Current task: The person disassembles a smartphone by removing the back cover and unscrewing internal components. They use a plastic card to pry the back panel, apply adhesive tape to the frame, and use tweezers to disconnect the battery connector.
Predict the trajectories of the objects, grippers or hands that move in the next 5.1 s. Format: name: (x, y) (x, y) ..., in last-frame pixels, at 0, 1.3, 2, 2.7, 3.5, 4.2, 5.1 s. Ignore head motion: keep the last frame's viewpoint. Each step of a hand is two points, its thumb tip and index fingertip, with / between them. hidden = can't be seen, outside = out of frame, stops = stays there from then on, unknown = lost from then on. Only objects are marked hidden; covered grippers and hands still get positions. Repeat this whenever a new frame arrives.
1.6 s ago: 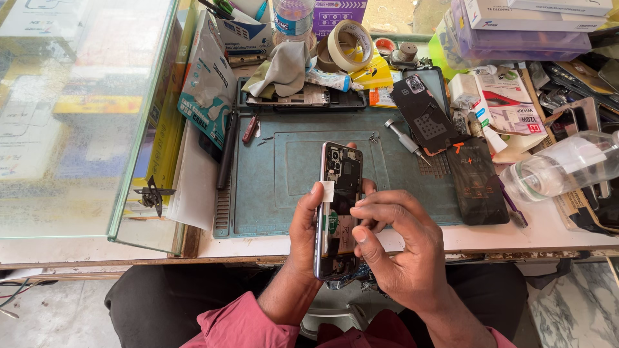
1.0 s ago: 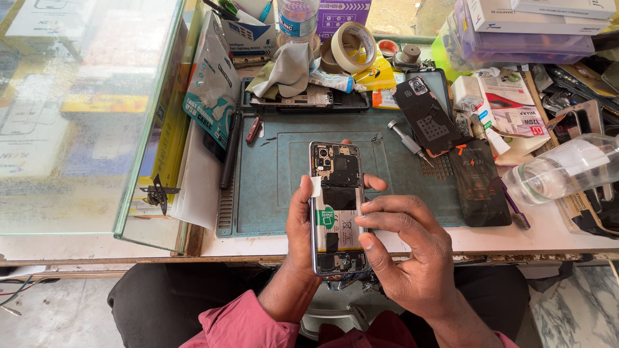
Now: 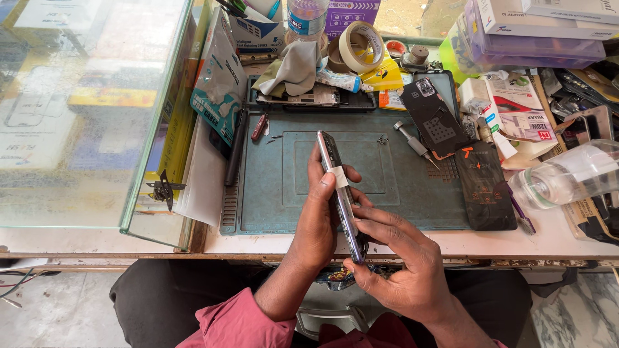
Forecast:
smartphone body with exposed battery: (341, 197) (357, 192) (372, 192) (372, 193) (375, 194) (374, 208) (365, 204)
thin purple phone frame with tape: (341, 197) (376, 200) (396, 198) (395, 199) (398, 201) (386, 216) (373, 207)
left hand: (327, 175)/(324, 140) (375, 218)/(327, 133) (385, 232)/(347, 141) (384, 234)/(347, 142) (386, 236)/(351, 143) (384, 242)/(362, 149) (379, 217)/(349, 147)
right hand: (347, 266)/(357, 221) (384, 203)/(387, 167) (397, 204)/(414, 167) (396, 207)/(412, 166) (398, 215)/(412, 170) (393, 211)/(408, 169) (390, 210)/(396, 181)

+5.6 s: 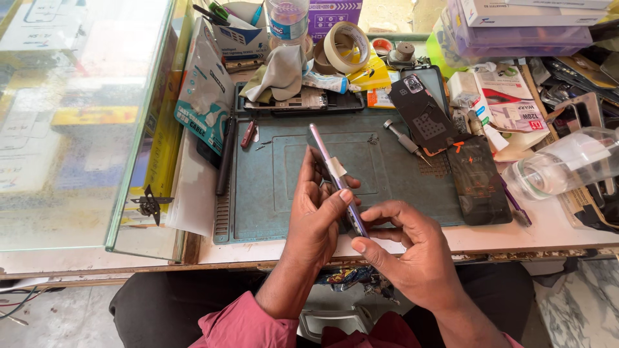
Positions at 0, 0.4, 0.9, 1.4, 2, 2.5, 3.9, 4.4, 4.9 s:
smartphone body with exposed battery: (336, 184) (347, 180) (367, 170) (372, 176) (383, 183) (377, 182) (374, 185) (374, 186) (371, 194)
thin purple phone frame with tape: (339, 182) (361, 188) (383, 181) (387, 189) (397, 200) (386, 198) hidden hidden hidden
black plastic card with orange print: (478, 181) (478, 181) (478, 181) (478, 181) (478, 181) (482, 173) (476, 154) (448, 158) (413, 149)
left hand: (346, 197)/(315, 145) (358, 205)/(331, 129) (364, 211)/(340, 124) (363, 219)/(350, 129) (361, 227)/(372, 135) (356, 223)/(368, 139) (354, 223)/(369, 147) (359, 226)/(370, 148) (354, 230)/(369, 153)
right hand: (356, 246)/(364, 217) (387, 170)/(390, 121) (386, 182)/(385, 140) (400, 173)/(389, 152) (428, 178)/(420, 165) (469, 206)/(516, 171) (421, 192)/(422, 189) (408, 199)/(411, 203) (396, 184)/(408, 188)

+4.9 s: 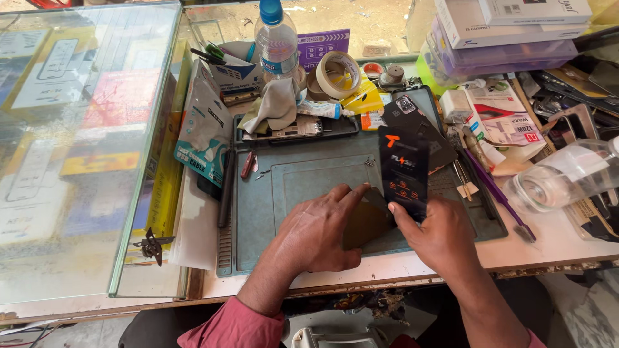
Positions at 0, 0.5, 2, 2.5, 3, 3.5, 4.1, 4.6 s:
smartphone body with exposed battery: (367, 220) (366, 221) (359, 218) (339, 205) (331, 205) (328, 206) (296, 201) (257, 201)
thin purple phone frame with tape: hidden hidden (366, 229) (329, 204) (318, 207) (318, 206) (401, 164) (359, 177)
black plastic card with orange print: (404, 174) (372, 167) (482, 149) (451, 161) stops
black and copper motherboard cover plate: hidden hidden hidden hidden (325, 169) (315, 174) (280, 167) (237, 168)
left hand: (352, 258)/(362, 180) (355, 258)/(360, 182) (366, 240)/(358, 171) (327, 193)/(358, 181) (307, 197)/(344, 167) (298, 201)/(325, 165) (277, 193)/(289, 152) (234, 202)/(241, 144)
right hand: (392, 207)/(405, 210) (382, 191)/(387, 184) (496, 180)/(503, 155) (410, 217)/(413, 191) (327, 275)/(355, 213) (337, 257)/(362, 207) (425, 218)/(428, 183) (388, 217)/(391, 169)

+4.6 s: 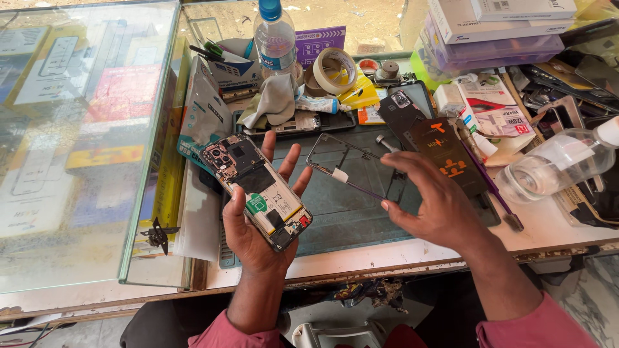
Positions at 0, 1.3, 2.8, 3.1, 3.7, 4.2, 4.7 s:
smartphone body with exposed battery: (258, 191) (270, 190) (340, 202) (343, 205) stops
thin purple phone frame with tape: (356, 169) (331, 160) stops
black plastic card with orange print: (446, 155) (446, 155) (446, 155) (446, 155) (446, 155) (438, 155) (426, 124)
black and copper motherboard cover plate: (238, 159) (252, 160) (312, 203) stops
left hand: (236, 191)/(241, 136) (227, 188)/(259, 145) (295, 219)/(291, 196) (293, 213)/(295, 191) (290, 207)/(292, 189) (288, 207)/(291, 191) (302, 195)/(291, 171)
right hand: (385, 206)/(388, 160) (358, 179)/(351, 142) (376, 222)/(336, 178) (377, 224)/(333, 178) (380, 213)/(352, 162) (425, 174)/(441, 136) (411, 140)/(422, 113)

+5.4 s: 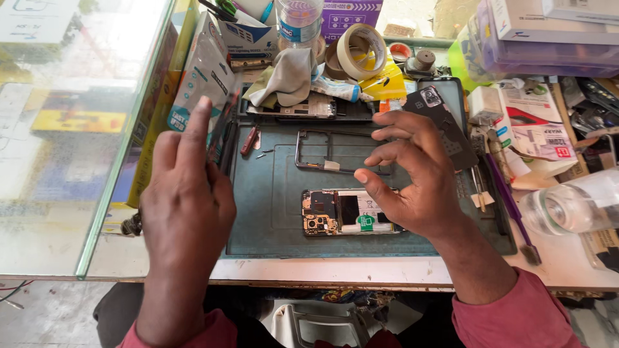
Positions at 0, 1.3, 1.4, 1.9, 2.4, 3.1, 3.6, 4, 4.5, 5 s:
smartphone body with exposed battery: (353, 213) (353, 213) (353, 213) (353, 213) (345, 216) (340, 214) stops
black and copper motherboard cover plate: (321, 207) (321, 207) (321, 207) (321, 207) (320, 206) (324, 191) (328, 189) (359, 135) (372, 123) (354, 140)
left hand: (205, 171)/(196, 108) (297, 207)/(297, 182) (300, 213)/(298, 182) (310, 243)/(305, 184) (306, 246)/(305, 186) (305, 197)/(301, 187) (313, 192)/(308, 183) (313, 236)/(292, 162) (316, 243)/(305, 188) (319, 242)/(306, 194)
right hand: (357, 172)/(372, 160) (479, 173)/(491, 164) (478, 173)/(493, 166) (376, 214)/(371, 182) (348, 209)/(348, 197) (346, 194)/(344, 180) (343, 185)/(341, 174) (375, 139)/(379, 125) (382, 129)/(383, 103) (366, 138)/(366, 119)

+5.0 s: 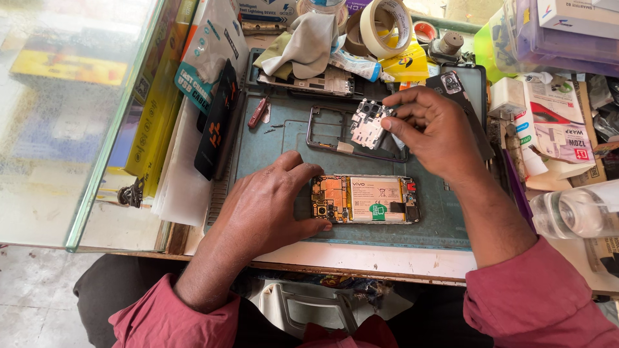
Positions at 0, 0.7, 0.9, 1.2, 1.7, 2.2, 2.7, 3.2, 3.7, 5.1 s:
black and copper motherboard cover plate: (370, 124) (352, 120) (348, 123) stops
left hand: (325, 229)/(316, 176) (318, 235)/(320, 163) (319, 235)/(317, 165) (321, 232)/(317, 171) (322, 233)/(323, 175) stops
right hand: (384, 123)/(386, 102) (369, 132)/(367, 105) (376, 124)/(374, 98) (371, 142)/(370, 127) (364, 173)/(368, 167) (355, 185)/(358, 181) (349, 181)/(353, 182) (347, 188)/(357, 183) (348, 191)/(355, 184) (364, 194)/(352, 185)

